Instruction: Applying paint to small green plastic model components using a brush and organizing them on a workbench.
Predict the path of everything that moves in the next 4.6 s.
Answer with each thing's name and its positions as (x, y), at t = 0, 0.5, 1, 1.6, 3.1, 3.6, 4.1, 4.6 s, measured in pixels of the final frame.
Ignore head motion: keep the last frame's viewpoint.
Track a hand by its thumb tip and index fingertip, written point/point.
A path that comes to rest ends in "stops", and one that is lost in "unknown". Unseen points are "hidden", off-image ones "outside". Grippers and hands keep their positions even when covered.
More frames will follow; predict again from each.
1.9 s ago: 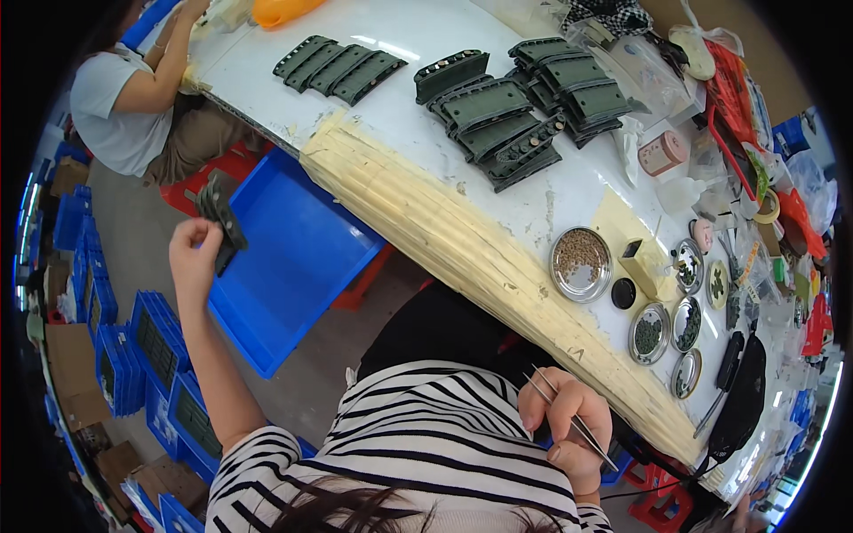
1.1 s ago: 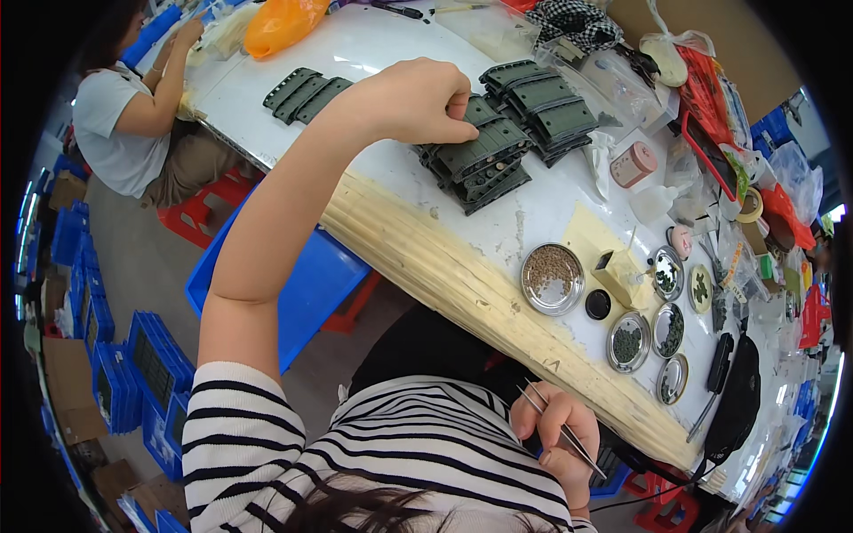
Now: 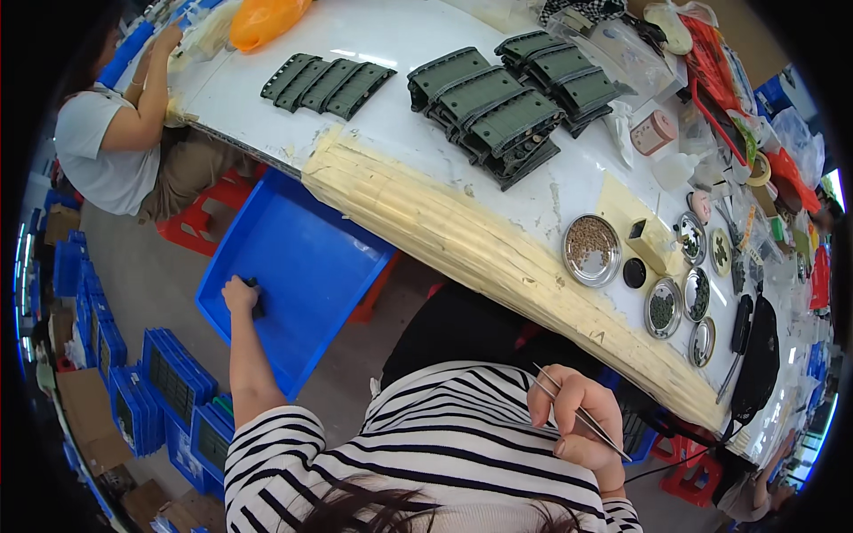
metal tweezers: (582, 414) hidden hidden (630, 390) (646, 417) (631, 436) (638, 417) (647, 415)
green plastic model panel: (253, 296) (212, 261) (481, 281) (578, 308) (607, 336) (596, 345) (602, 339) (609, 347)
bunch of green plastic panels: (336, 87) (336, 87) (336, 87) (336, 87) (301, 112) (309, 252) (353, 241) (348, 255)
left hand: (252, 291)/(235, 282) (188, 250)/(211, 221) (507, 241)/(515, 192) (646, 331)/(614, 241) (315, 136)/(278, 126) (322, 271)/(298, 261) (356, 261)/(346, 249) (271, 80)/(247, 64)
right hand: (549, 454)/(567, 430) (669, 500)/(676, 484) outside (585, 366)/(622, 370) (603, 381)/(637, 391) (580, 403)/(619, 411) (592, 390)/(627, 397) (599, 390)/(636, 396)

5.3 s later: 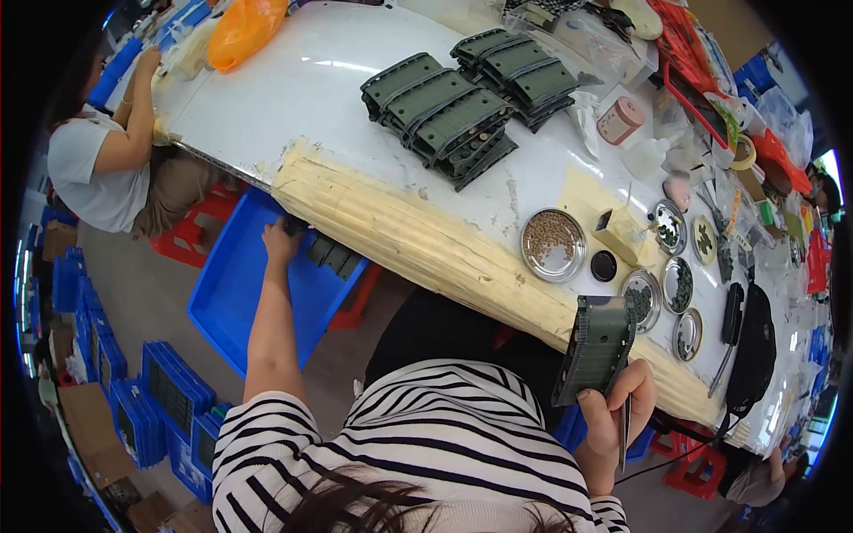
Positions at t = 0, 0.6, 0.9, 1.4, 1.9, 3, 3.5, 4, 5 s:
metal tweezers: (625, 420) (616, 403) (608, 394) (618, 395) (637, 396) (664, 372) (675, 327) (675, 321) (645, 370)
green plastic model panel: (596, 349) (575, 343) (566, 335) (591, 328) (582, 367) (546, 269) (546, 282) (562, 291) (581, 320)
green plastic model panel: (293, 224) (311, 242) (360, 231) stops
left hand: (300, 233)/(286, 219) (300, 238)/(306, 243) (266, 232)/(253, 228) (615, 311)/(629, 296) (580, 380)/(588, 369) (539, 255)/(559, 240) (554, 276)/(561, 255) (565, 285)/(575, 275) (587, 282)/(585, 321)
right hand: (577, 391)/(613, 402) (559, 384)/(598, 393) (554, 379)/(591, 386) (568, 394)/(608, 392) (591, 409)/(632, 395) (651, 349)/(665, 334) (651, 303)/(654, 296) (654, 297)/(653, 292) (596, 365)/(613, 325)

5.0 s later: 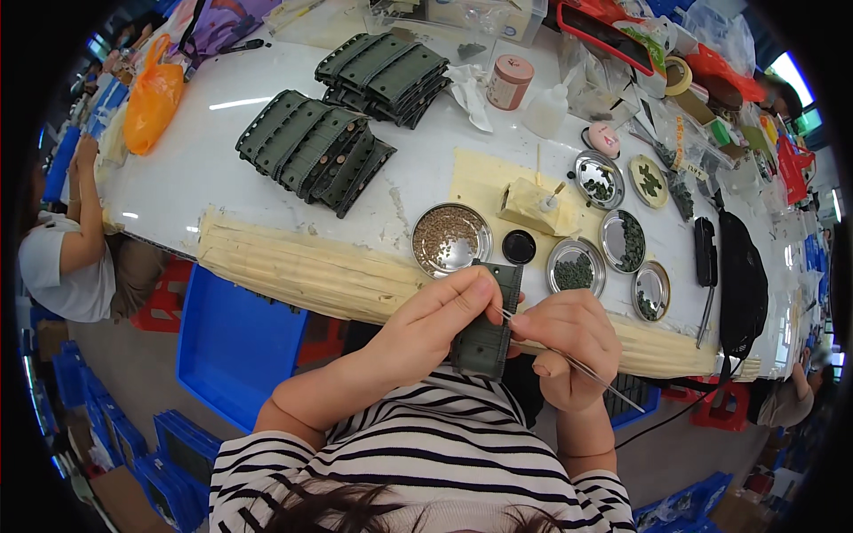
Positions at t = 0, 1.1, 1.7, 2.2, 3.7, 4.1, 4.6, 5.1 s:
metal tweezers: (573, 361) (597, 356) (597, 329) (592, 325) (577, 345) (580, 348) (570, 358) (572, 360)
green plastic model panel: (486, 320) (435, 254) (444, 269) (443, 270) (449, 278) (452, 277) stops
left hand: (483, 277)/(494, 319) (440, 247)/(437, 205) (448, 261)/(448, 217) (445, 259)/(450, 223) (448, 269)/(454, 238) (449, 268)/(460, 240) (447, 271)/(463, 247) (447, 267)/(463, 229)
right hand: (511, 366)/(519, 319) (601, 366)/(548, 324) (586, 320)/(538, 298) (581, 318)/(535, 295) (561, 335)/(532, 310) (572, 340)/(540, 309) (549, 355)/(533, 314) (565, 391)/(539, 319)

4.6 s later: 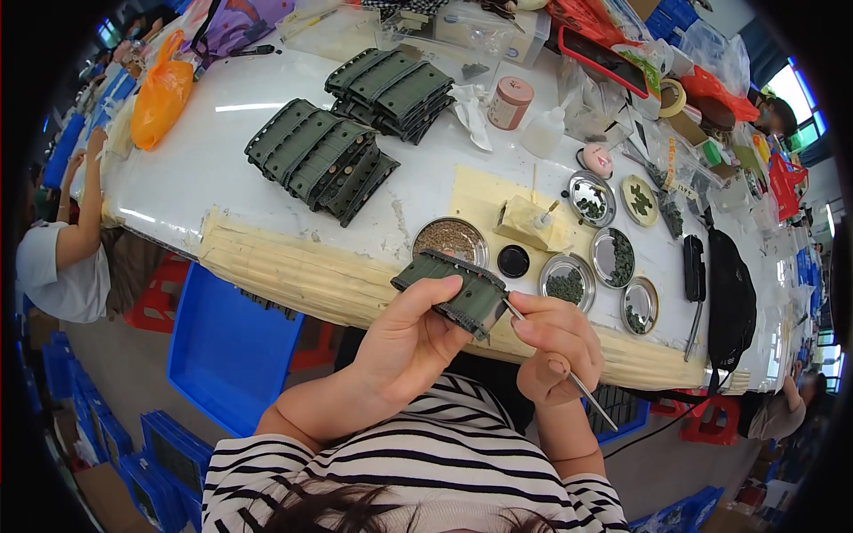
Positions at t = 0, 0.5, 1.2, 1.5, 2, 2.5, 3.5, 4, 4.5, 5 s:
metal tweezers: (561, 364) (563, 365) (567, 359) (568, 358) (570, 363) (559, 388) (537, 386) (547, 401) (553, 382) (556, 379)
left hand: (446, 281)/(461, 260) (446, 277)/(462, 242) (446, 280)/(459, 244) (448, 281)/(464, 250) (451, 277)/(471, 248) (446, 257)/(473, 253) (434, 256)/(465, 261) (438, 258)/(457, 229) (448, 267)/(461, 226) (448, 270)/(464, 230)
right hand: (541, 359)/(526, 323) (557, 393)/(531, 327) (558, 375)/(527, 328) (549, 363)/(525, 328) (555, 389)/(531, 337) (504, 403)/(519, 344) (492, 376)/(507, 341) (502, 405)/(520, 355) (500, 397)/(514, 340) (514, 377)/(516, 337)

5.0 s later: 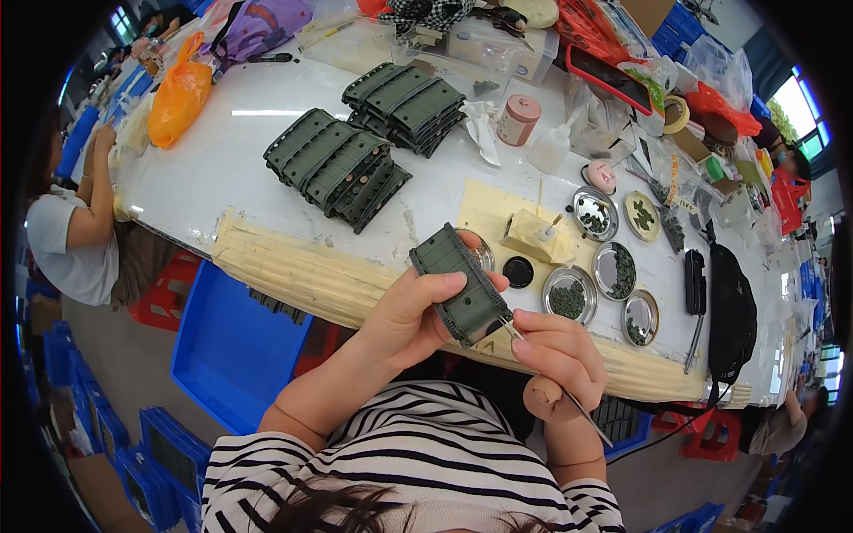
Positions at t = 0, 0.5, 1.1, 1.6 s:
left hand: (456, 276)/(472, 239) (456, 274)/(477, 245) (394, 226)/(470, 237) (416, 229)/(467, 249)
right hand: (516, 378)/(519, 340) (518, 371)/(517, 337) (507, 379)/(529, 330) (496, 371)/(514, 317)

